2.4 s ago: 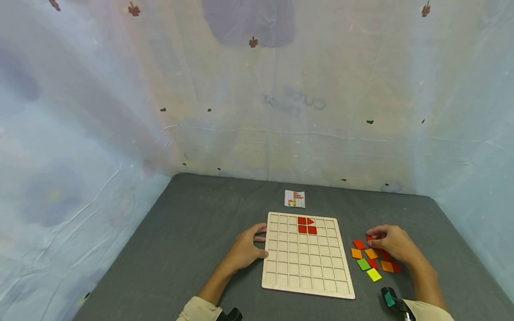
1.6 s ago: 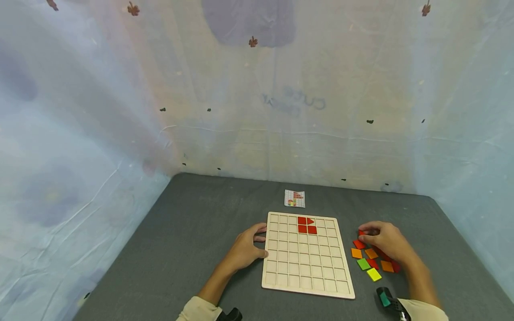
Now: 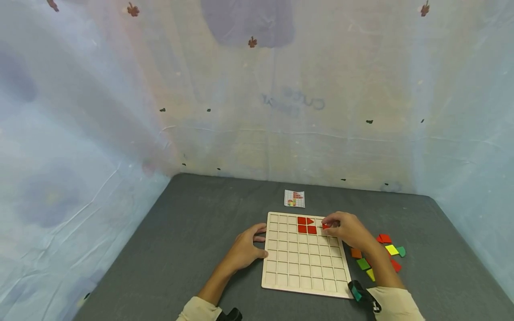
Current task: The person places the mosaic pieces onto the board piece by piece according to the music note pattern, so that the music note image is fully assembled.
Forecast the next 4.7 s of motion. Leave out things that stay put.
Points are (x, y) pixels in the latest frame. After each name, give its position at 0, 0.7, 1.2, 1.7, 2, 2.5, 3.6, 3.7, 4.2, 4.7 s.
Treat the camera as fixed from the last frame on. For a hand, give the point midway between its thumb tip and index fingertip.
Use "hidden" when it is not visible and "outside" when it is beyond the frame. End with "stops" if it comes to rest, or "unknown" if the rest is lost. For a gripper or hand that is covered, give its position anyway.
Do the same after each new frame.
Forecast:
right hand: (320, 230) (318, 232) (317, 233) (324, 229) (336, 228) (353, 228) (382, 235) (382, 235) (385, 238) (384, 240)

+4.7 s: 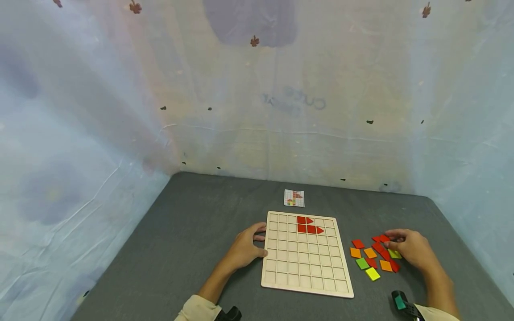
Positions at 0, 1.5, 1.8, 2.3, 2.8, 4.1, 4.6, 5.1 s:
red square tile: (385, 238) (348, 229) (338, 229) (325, 229) (315, 230) (303, 237) stops
right hand: (383, 240) (345, 231) (336, 231) (323, 231) (312, 231) (300, 238) (306, 236) (322, 233)

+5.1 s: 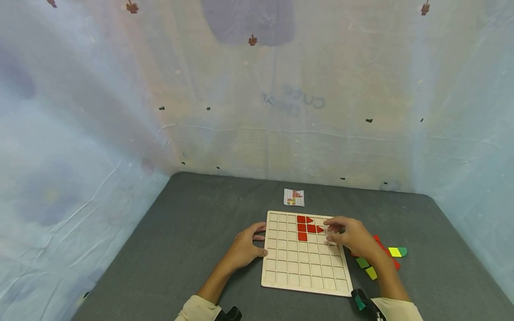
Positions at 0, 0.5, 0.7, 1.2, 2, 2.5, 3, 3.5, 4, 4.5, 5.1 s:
red square tile: (358, 243) (358, 243) (358, 243) (358, 243) (357, 241) (355, 237) (344, 233) (332, 231) (322, 233) (316, 237) (313, 237)
right hand: (322, 233) (342, 232) (349, 234) (354, 239) (355, 241) (353, 238) (341, 235) (330, 233) (320, 236) (314, 238) (313, 238)

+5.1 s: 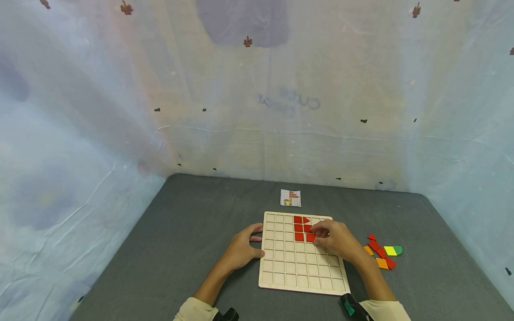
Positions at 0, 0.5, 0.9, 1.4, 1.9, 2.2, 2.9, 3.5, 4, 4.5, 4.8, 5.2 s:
red square tile: (373, 244) (373, 244) (373, 244) (373, 244) (373, 244) (373, 244) (373, 244) (373, 241) (373, 240) (370, 235) (360, 232) (349, 232)
right hand: (309, 238) (308, 238) (315, 234) (335, 229) (348, 230) (358, 231) (370, 240) (372, 241) (372, 242) (368, 237) (359, 235) (346, 235)

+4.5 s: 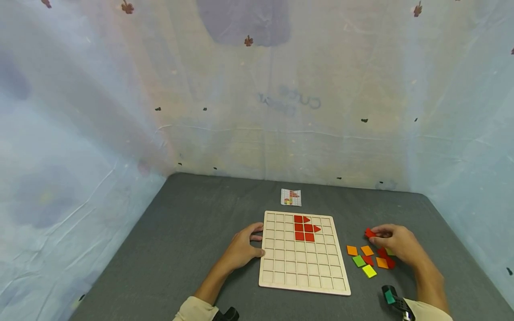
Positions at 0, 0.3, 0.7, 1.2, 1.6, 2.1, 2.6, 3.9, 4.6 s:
red square tile: (370, 235) (361, 232) (349, 231) (336, 233) (329, 234) (321, 236) stops
right hand: (369, 236) (359, 235) (346, 234) (333, 236) (326, 237) (319, 240) (318, 240) (339, 230) (356, 228)

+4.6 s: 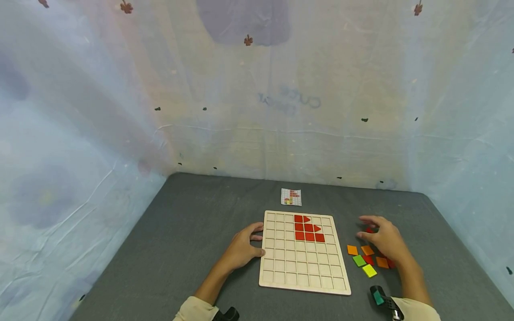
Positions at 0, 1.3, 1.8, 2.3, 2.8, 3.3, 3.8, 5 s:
red triangle tile: (369, 230) (368, 231) (364, 231) (358, 231) (349, 230) (339, 231) (331, 235) (328, 238)
right hand: (356, 228) (365, 235) (361, 234) (353, 234) (344, 233) (332, 235) (324, 240) (326, 240)

